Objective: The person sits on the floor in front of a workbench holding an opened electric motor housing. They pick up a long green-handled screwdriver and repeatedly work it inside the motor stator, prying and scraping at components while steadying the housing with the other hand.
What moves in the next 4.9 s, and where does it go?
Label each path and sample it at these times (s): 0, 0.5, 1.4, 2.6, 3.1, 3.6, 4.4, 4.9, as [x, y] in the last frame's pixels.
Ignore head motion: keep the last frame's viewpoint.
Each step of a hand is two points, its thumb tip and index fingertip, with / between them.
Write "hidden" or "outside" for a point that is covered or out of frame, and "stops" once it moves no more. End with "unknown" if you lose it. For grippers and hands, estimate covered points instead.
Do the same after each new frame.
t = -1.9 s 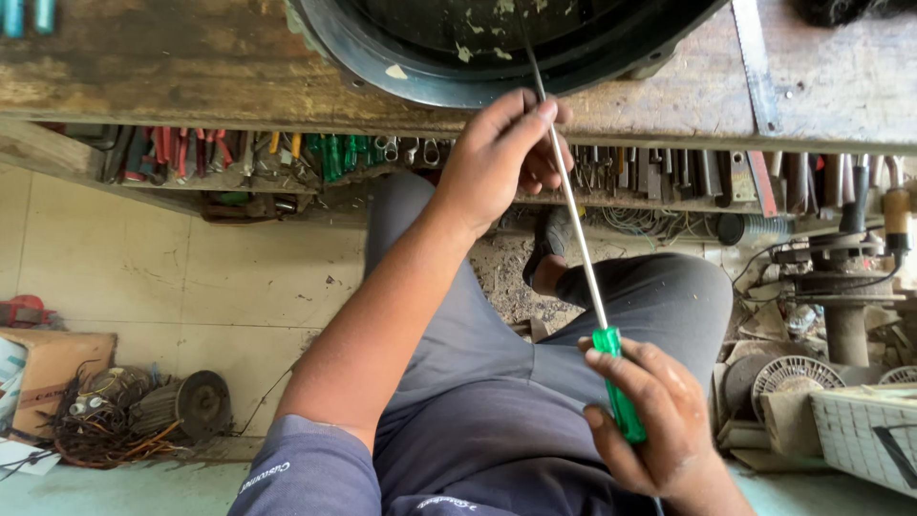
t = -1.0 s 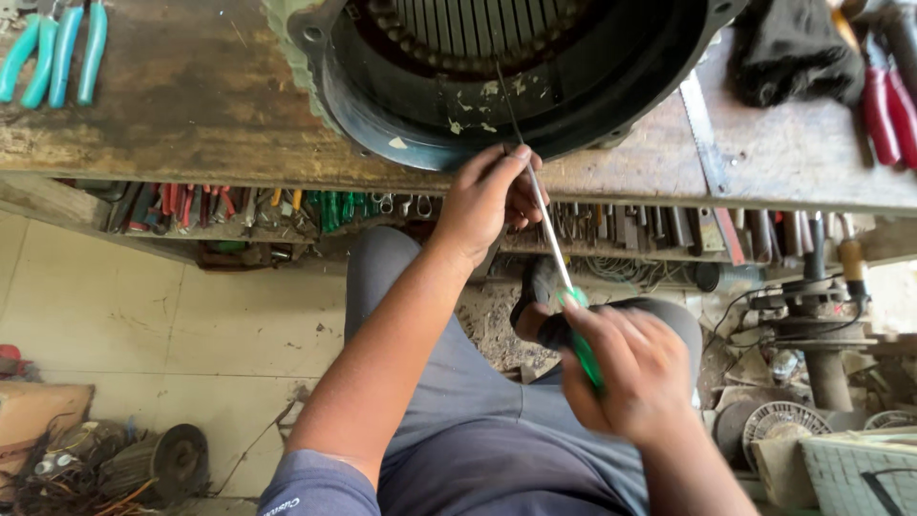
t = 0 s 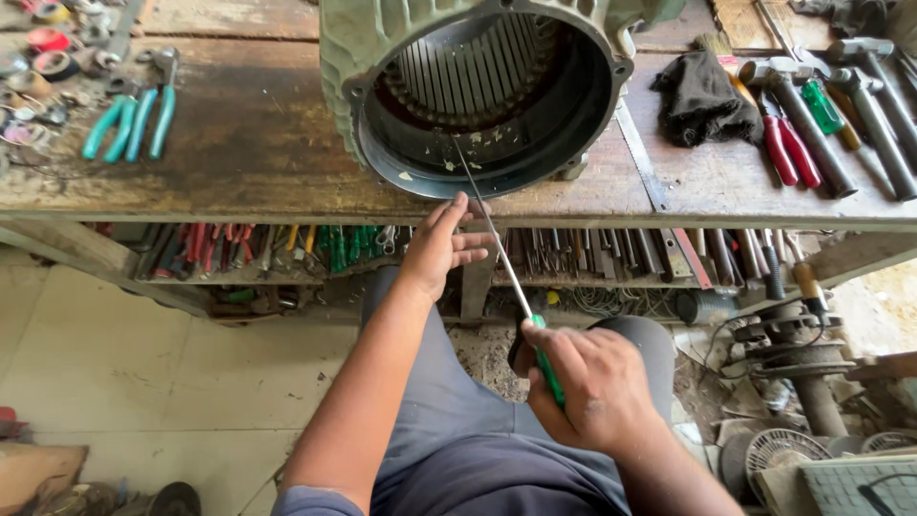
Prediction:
long green-handled screwdriver: [510, 272] [524, 267] [511, 253] [485, 160] [496, 186] [553, 289] [557, 273] [545, 262]
left hand: [458, 196]/[482, 206] [506, 199]/[517, 211] [497, 169]/[512, 186] [457, 204]/[474, 203] [466, 237]/[477, 228] [509, 229]/[518, 215] [517, 177]/[504, 198] [509, 177]/[496, 204]
right hand: [540, 376]/[532, 334] [540, 373]/[535, 324] [509, 331]/[529, 318] [489, 253]/[493, 221] [497, 277]/[502, 251] [577, 415]/[579, 393] [585, 362]/[592, 326] [583, 362]/[590, 327]

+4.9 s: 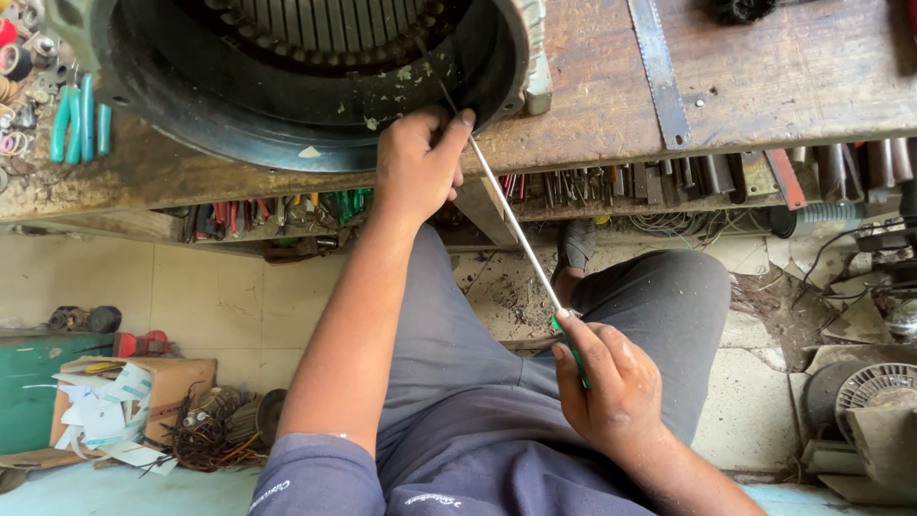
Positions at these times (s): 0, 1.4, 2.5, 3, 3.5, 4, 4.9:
long green-handled screwdriver: [516, 226] [579, 225] [553, 186] [556, 177] stops
left hand: [470, 115]/[461, 151] [551, 73]/[556, 79] [527, 61]/[516, 85] [523, 71]/[514, 91] [520, 75]/[510, 96] [521, 77]/[505, 93] [529, 62]/[509, 87]
right hand: [562, 346]/[565, 310] [566, 330]/[565, 314] [552, 310]/[557, 297] [556, 318]/[557, 297] [563, 320]/[561, 299] [575, 320]/[571, 297] [558, 304]/[555, 284]

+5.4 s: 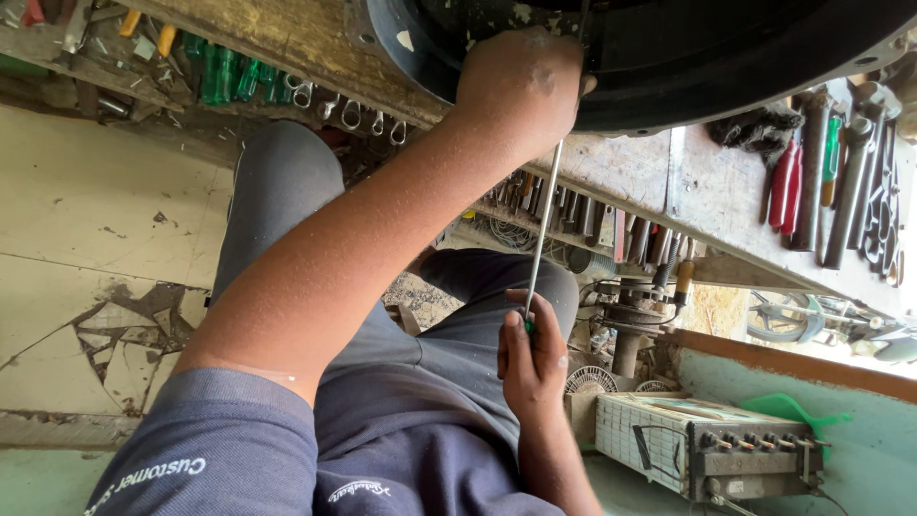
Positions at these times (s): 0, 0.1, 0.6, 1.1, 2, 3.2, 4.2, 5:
long green-handled screwdriver: [552, 189] [550, 190] [549, 171] [555, 187] [553, 191] [549, 174] [557, 182] [523, 201]
left hand: [593, 77]/[551, 87] [591, 76]/[551, 87] [595, 59]/[550, 83] [593, 79]/[547, 85] [594, 85]/[553, 89] [586, 73]/[543, 85] outside [478, 167]/[467, 169]
right hand: [515, 315]/[510, 294] [514, 313]/[509, 292] [504, 287]/[505, 268] [522, 318]/[516, 296] [512, 318]/[508, 299] [504, 303]/[499, 286] [516, 322]/[511, 305] [502, 322]/[504, 298]

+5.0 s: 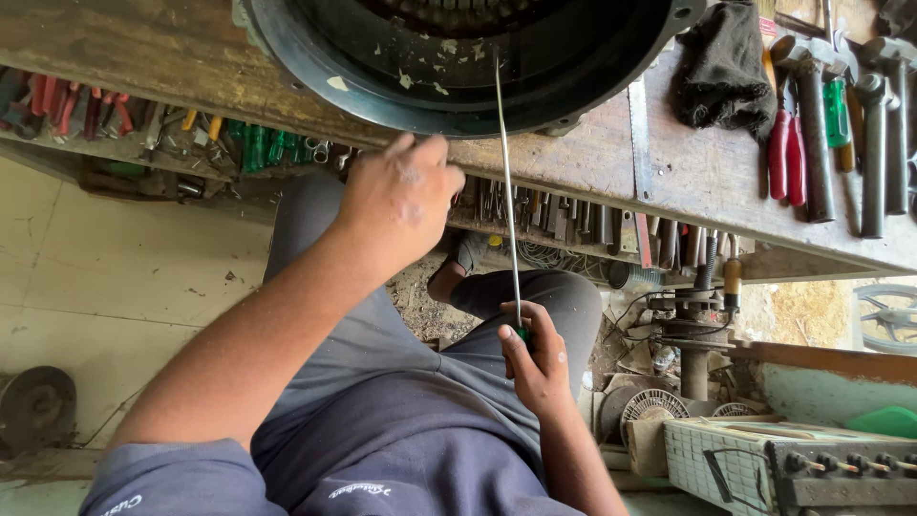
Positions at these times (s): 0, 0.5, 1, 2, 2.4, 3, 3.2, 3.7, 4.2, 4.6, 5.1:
long green-handled screwdriver: [510, 212] [524, 198] [542, 197] [590, 191] [592, 116] [634, 229] [614, 218] [562, 221] [545, 230] [576, 144] [584, 205]
left hand: [447, 183]/[439, 186] [529, 94]/[500, 53] [544, 106]/[523, 77] [582, 109]/[573, 61] [585, 118]/[574, 68] [593, 125]/[592, 72] [595, 124]/[588, 81] [572, 115]/[566, 76] [551, 103]/[551, 88] [555, 87]/[543, 78] [567, 103]/[552, 85]
right hand: [503, 329]/[505, 307] [505, 327]/[514, 293] [521, 329]/[535, 292] [589, 328]/[604, 287] [596, 233]/[607, 181] [622, 385]/[650, 335] [586, 370]/[614, 330] [536, 330]/[529, 321] [516, 312]/[506, 306] [598, 205]/[569, 213] [569, 308]/[555, 306]

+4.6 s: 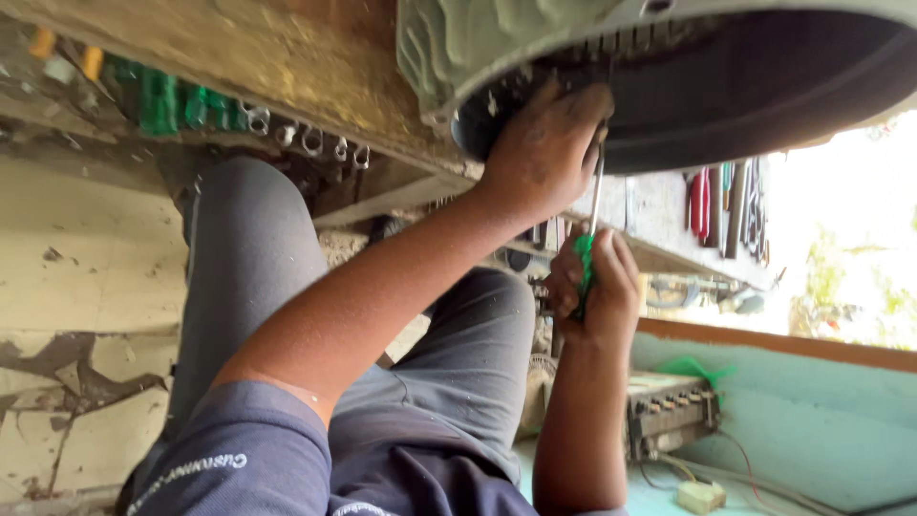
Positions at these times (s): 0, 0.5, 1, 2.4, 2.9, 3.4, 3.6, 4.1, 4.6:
long green-handled screwdriver: [598, 179] [578, 227] [595, 208] [580, 247] [580, 241] [577, 206] [576, 187] [564, 215] [586, 208]
left hand: [600, 128]/[598, 121] [598, 141]/[596, 125] [607, 135]/[602, 124] [609, 149]/[614, 137] [603, 129]/[611, 119] [599, 119]/[593, 108] [596, 128]/[590, 112] stops
right hand: [612, 237]/[583, 241] [560, 319]/[545, 316] [594, 294]/[569, 293] [550, 347]/[528, 348] [556, 343]/[538, 333] [540, 310]/[533, 304] [539, 299]/[541, 292] [533, 313]/[523, 306] [569, 327]/[554, 328]

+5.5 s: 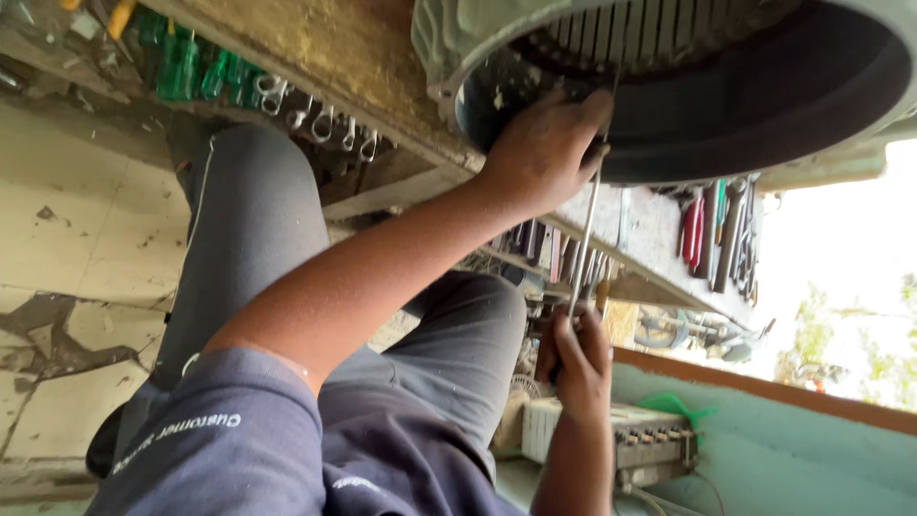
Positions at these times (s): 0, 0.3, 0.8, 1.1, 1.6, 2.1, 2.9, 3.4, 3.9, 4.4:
long green-handled screwdriver: [592, 212] [599, 219] [597, 208] [599, 167] [590, 281] [603, 246] [602, 234] [612, 260] [617, 137] [611, 139]
left hand: [606, 144]/[600, 122] [611, 140]/[597, 120] [612, 144]/[597, 121] [614, 140]/[590, 118] [599, 148]/[582, 131] [604, 132]/[604, 105] [609, 185]/[640, 119] [629, 184]/[641, 105] [572, 131]/[620, 70] [584, 143]/[620, 85]
right hand: [568, 321]/[557, 315] [610, 321]/[578, 322] [603, 281]/[575, 288] [596, 218]/[581, 223] [604, 411]/[601, 393] [593, 376]/[602, 345] [577, 377]/[587, 347] [574, 417]/[575, 404] [609, 241]/[591, 263] [615, 221]/[593, 239]

